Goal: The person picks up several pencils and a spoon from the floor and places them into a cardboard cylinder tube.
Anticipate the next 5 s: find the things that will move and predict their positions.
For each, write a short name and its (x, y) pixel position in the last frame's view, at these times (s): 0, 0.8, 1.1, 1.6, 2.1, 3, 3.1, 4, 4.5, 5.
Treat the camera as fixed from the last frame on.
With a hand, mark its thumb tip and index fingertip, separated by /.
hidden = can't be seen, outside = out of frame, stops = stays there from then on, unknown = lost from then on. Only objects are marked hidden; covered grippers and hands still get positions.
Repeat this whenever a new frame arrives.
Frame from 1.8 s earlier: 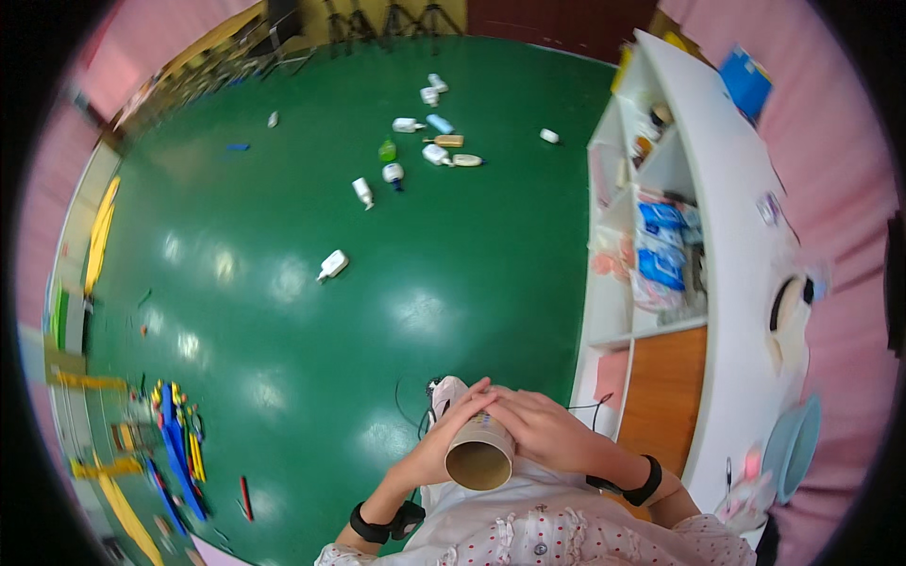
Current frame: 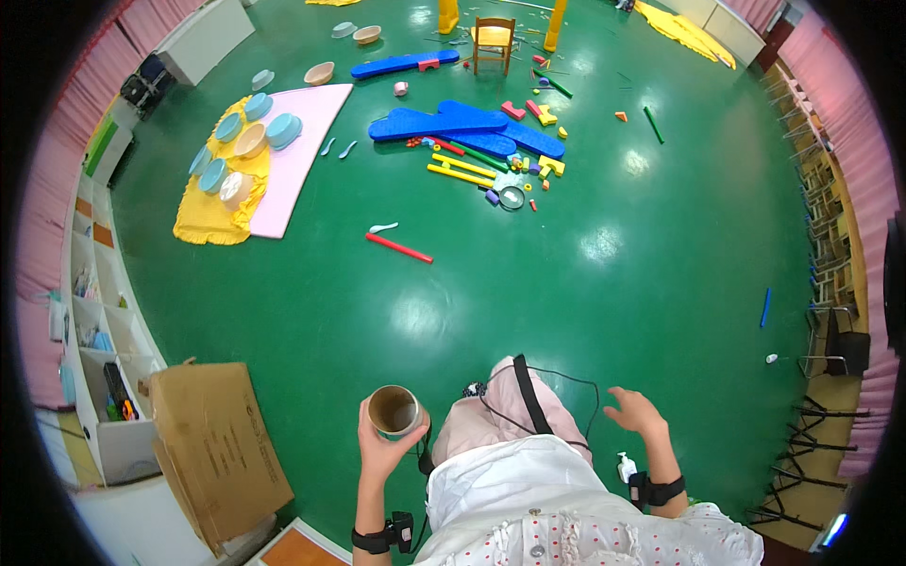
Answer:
cardboard cylinder tube: (395, 413) (342, 162) (334, 85) (316, 106) (295, 104) (354, 118) (362, 119) (368, 139) stops
long blue balance board: (439, 126) (439, 126) (439, 126) (439, 126) (439, 126) (424, 140) stops
wide blue balance board: (460, 139) (460, 139) (460, 139) (460, 139) (460, 139) (421, 127) (412, 133) (387, 102) stops
orange pencil: hidden (420, 112) (420, 112) (420, 112) (420, 112) (420, 112) (420, 112) (407, 116) (364, 107) (361, 119)
left hand: (422, 429)/(389, 397) (357, 117)/(336, 114) (353, 53)/(338, 51) (333, 61)/(317, 65) (308, 66)/(298, 66) (360, 109)/(356, 104) (367, 110)/(365, 105) (368, 131)/(369, 120) stops
right hand: (604, 413)/(609, 392) (534, 125)/(538, 122) (491, 64)/(495, 62) (463, 46)/(465, 46) (443, 79)/(448, 82) (421, 122)/(426, 119) (415, 133)/(420, 130) (412, 125)/(414, 124) (367, 111)/(367, 109) (395, 120)/(390, 116)

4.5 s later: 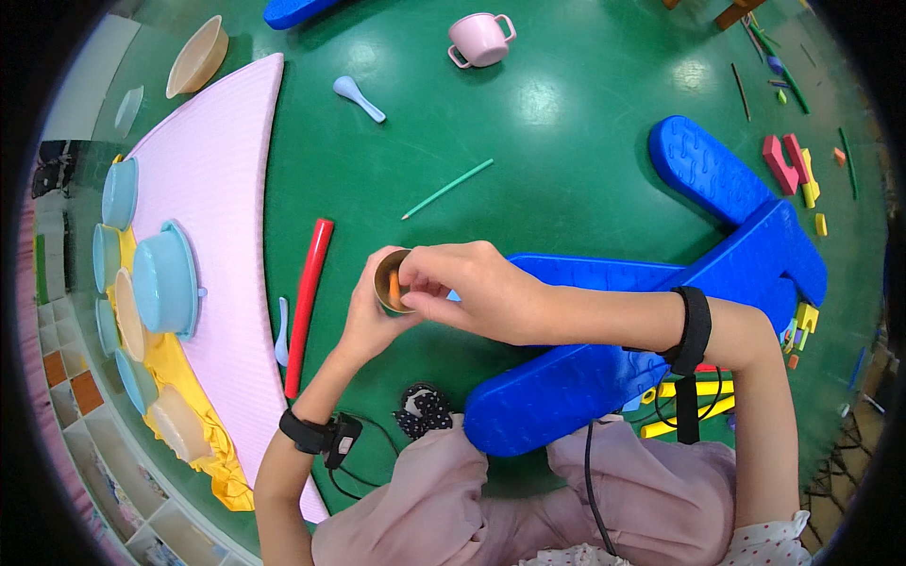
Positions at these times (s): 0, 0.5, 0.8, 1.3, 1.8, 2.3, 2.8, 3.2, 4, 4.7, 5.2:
cardboard cylinder tube: (396, 282) (398, 293) (400, 297) (400, 298) (402, 293) (392, 298) (400, 290) (404, 291) (388, 298) (403, 270) (148, 450)
orange pencil: (395, 289) (393, 304) (393, 309) (394, 310) (399, 307) (398, 305) (401, 300) (406, 300) (393, 309) (389, 266) (218, 336)
teal pencil: (447, 190) (447, 190) (456, 186) (460, 202) (463, 225) (379, 293) (449, 383) (461, 360) hidden hidden hidden
left hand: (428, 314)/(404, 253) (423, 320)/(395, 260) (424, 328)/(396, 266) (423, 330)/(395, 265) (425, 325)/(398, 262) (424, 322)/(398, 262) (427, 315)/(399, 257) (429, 317)/(399, 259) (416, 325)/(383, 264) (411, 312)/(391, 250) (207, 512)/(144, 423)
right hand: (417, 294)/(415, 277) (510, 198)/(485, 177) (519, 199)/(501, 186) (502, 229)/(500, 224) (490, 236)/(485, 225) (413, 288)/(412, 284) (469, 365)/(461, 356) (491, 363)/(487, 360) (418, 342)/(398, 284) (651, 448)/(694, 419) (758, 528)/(768, 505)

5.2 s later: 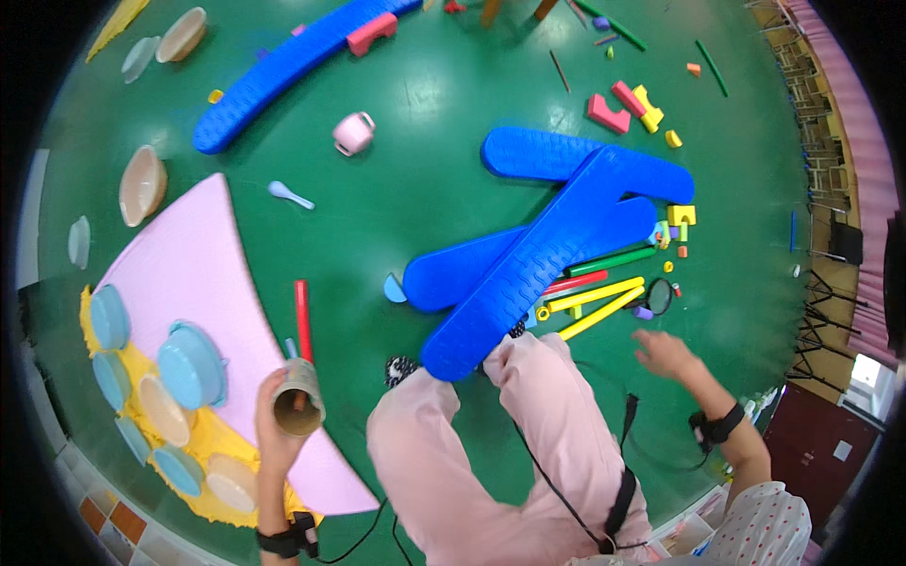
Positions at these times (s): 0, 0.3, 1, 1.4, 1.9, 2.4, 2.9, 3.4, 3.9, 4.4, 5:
cardboard cylinder tube: (299, 399) (292, 563) hidden hidden hidden hidden hidden hidden outside (540, 28) (515, 40)
orange pencil: (321, 341) (279, 386) hidden hidden hidden hidden hidden hidden hidden hidden (510, 38)
left hand: (329, 419)/(299, 383) (356, 546)/(287, 502) outside/(118, 516) unknown
right hand: (638, 368)/(639, 353) (674, 424)/(671, 410) unknown

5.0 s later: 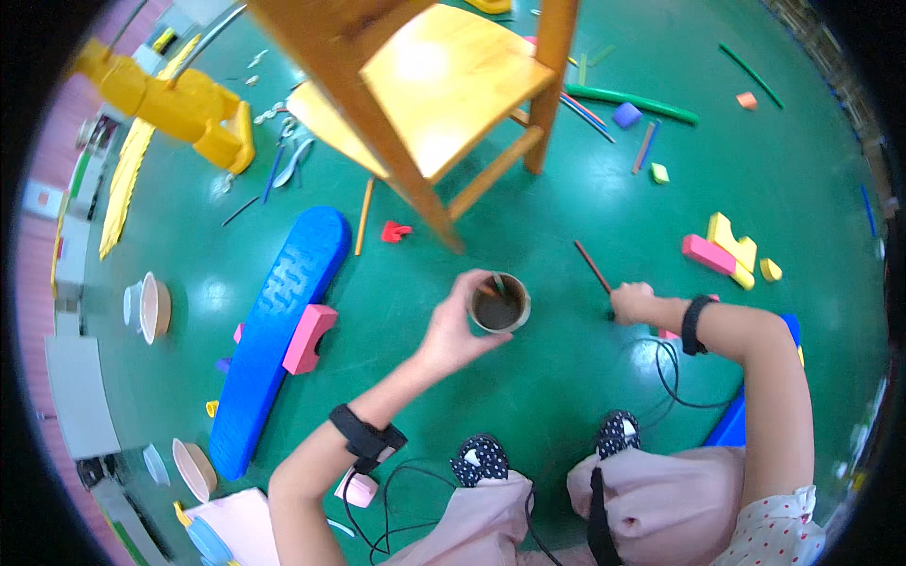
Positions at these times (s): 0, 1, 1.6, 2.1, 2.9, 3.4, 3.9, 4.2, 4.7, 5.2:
cardboard cylinder tube: (498, 303) (500, 343) (504, 342) (504, 342) (504, 342) (504, 342) (517, 333) (564, 317) (569, 323) (571, 330)
orange pencil: (488, 293) (491, 350) (491, 346) (491, 346) (491, 346) (491, 346) hidden hidden hidden hidden
teal pencil: (500, 284) (496, 354) (495, 352) (495, 352) (495, 352) (495, 352) (500, 346) (555, 333) (560, 340) (561, 349)
dark brown pencil: (593, 267) (558, 351) (498, 335) (498, 335) (498, 335) (498, 335) (512, 324) hidden hidden hidden
golden yellow pencil: (364, 215) (364, 215) (364, 215) (376, 207) (456, 302) (571, 342) (518, 332) (564, 310) (572, 316) (571, 323)
light brown pencil: (643, 149) (643, 149) (643, 149) (643, 149) (643, 149) (643, 149) (643, 149) (643, 149) (661, 147) (586, 357)
left hand: (516, 342)/(498, 277) (509, 370)/(498, 311) (410, 313)/(400, 277) (377, 267)/(372, 241) (433, 371)/(431, 369) (483, 382)/(447, 339) (514, 368)/(499, 310) (553, 364)/(544, 300) (548, 365)/(549, 308) (549, 369)/(553, 311)
right hand: (627, 321)/(627, 312) (591, 366)/(599, 352) (596, 396)/(572, 357) (601, 431)/(568, 383) (571, 398)/(553, 341) (542, 376)/(530, 318) (636, 255)/(638, 243) (635, 219)/(633, 191) (645, 192)/(640, 166) (630, 248)/(630, 237)

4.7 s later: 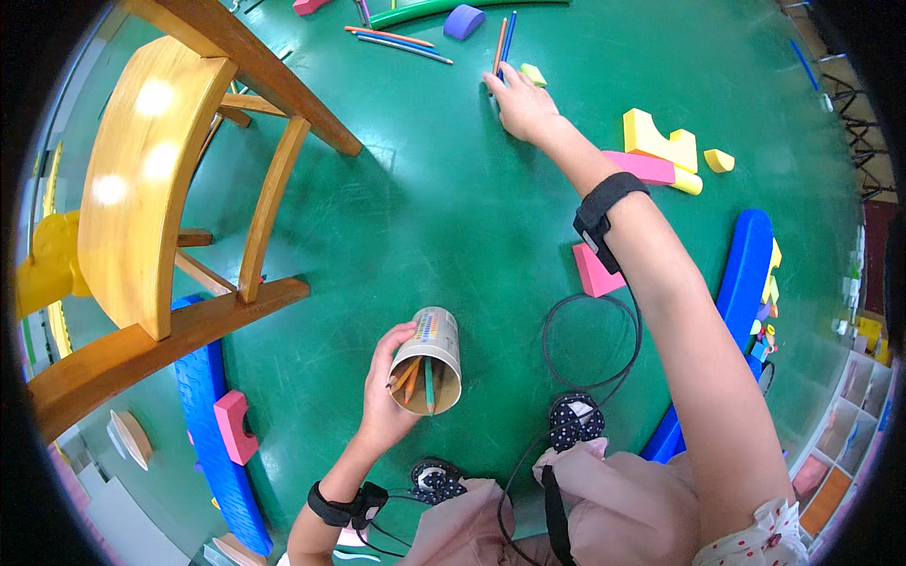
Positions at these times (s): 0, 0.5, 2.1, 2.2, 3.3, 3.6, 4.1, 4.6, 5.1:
cardboard cylinder tube: (428, 364) (434, 371) (419, 406) (416, 408) (419, 405) (421, 408) (406, 412) (406, 414) (398, 394)
teal pencil: (429, 382) (436, 389) (429, 406) (425, 408) (430, 409) (430, 410) (415, 416) (405, 426) (401, 404)
golden yellow pencil: (411, 381) (407, 397) (379, 459) (374, 461) (389, 462) (388, 465) (400, 458) (396, 463) (387, 439)
dark blue pencil: (507, 44) (487, 67) (485, 389) (483, 437) (410, 405) (409, 408) (393, 417) (392, 431) (397, 402)
light brown pencil: (498, 48) (459, 408) (459, 408) (459, 408) (486, 349) (476, 309) (408, 445) hidden hidden
pink arch foam block: (606, 266) (606, 266) (606, 266) (606, 266) (606, 266) (606, 266) (606, 266) (721, 248) (709, 229)
yellow foam cylinder: (687, 181) (687, 181) (687, 181) (687, 181) (687, 181) (687, 181) (687, 181) (679, 178) (667, 164)
left hand: (442, 391)/(411, 332) (447, 393)/(417, 335) (437, 407)/(404, 363) (436, 407)/(402, 363) (436, 404)/(410, 362) (437, 408)/(408, 361) (428, 410)/(396, 363) (423, 418)/(389, 371) (397, 393)/(387, 337)
right hand: (506, 109)/(489, 79) (501, 197)/(497, 182) (457, 370)/(463, 349) (470, 403)/(470, 384) (486, 353)/(495, 340) (478, 320)/(481, 304) (438, 450)/(436, 416) (675, 209)/(676, 202) (607, 156)/(608, 147)

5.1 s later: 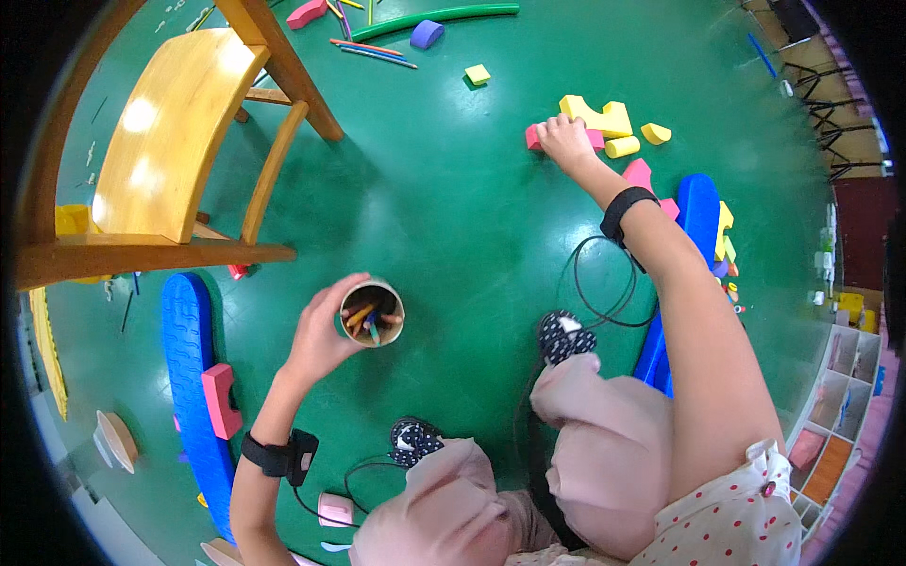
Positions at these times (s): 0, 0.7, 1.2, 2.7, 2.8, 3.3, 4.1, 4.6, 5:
cardboard cylinder tube: (371, 314) (395, 207) (391, 139) (414, 81) (404, 84) (388, 77) (374, 62) (388, 55) (386, 56)
golden yellow pencil: (358, 317) hidden hidden hidden hidden hidden (364, 69) (379, 63) (379, 63)
dark blue pencil: (369, 323) hidden hidden hidden hidden hidden (357, 62) (369, 57) (368, 59)
pink rectangular foam block: (563, 139) (637, 111) stops
yellow arch foam block: (596, 116) (668, 112) stops
gray pencil: (379, 58) (379, 58) (379, 58) (379, 58) (379, 58) (400, 76) outside outside outside
blue pencil: (372, 52) (372, 52) (372, 52) (372, 52) (372, 52) (376, 67) outside outside outside
left hand: (372, 336)/(363, 279) (411, 237)/(387, 186) (412, 160)/(375, 126) (439, 89)/(392, 75) (431, 90)/(385, 77) (412, 82)/(365, 70) (402, 64)/(353, 51) (409, 58)/(367, 48) (412, 60)/(366, 48)
right hand: (550, 139)/(552, 132) (596, 85)/(583, 61) (531, 72)/(525, 49) (430, 12)/(410, 12) (417, 55)/(396, 60) (405, 86)/(402, 85) outside outside outside

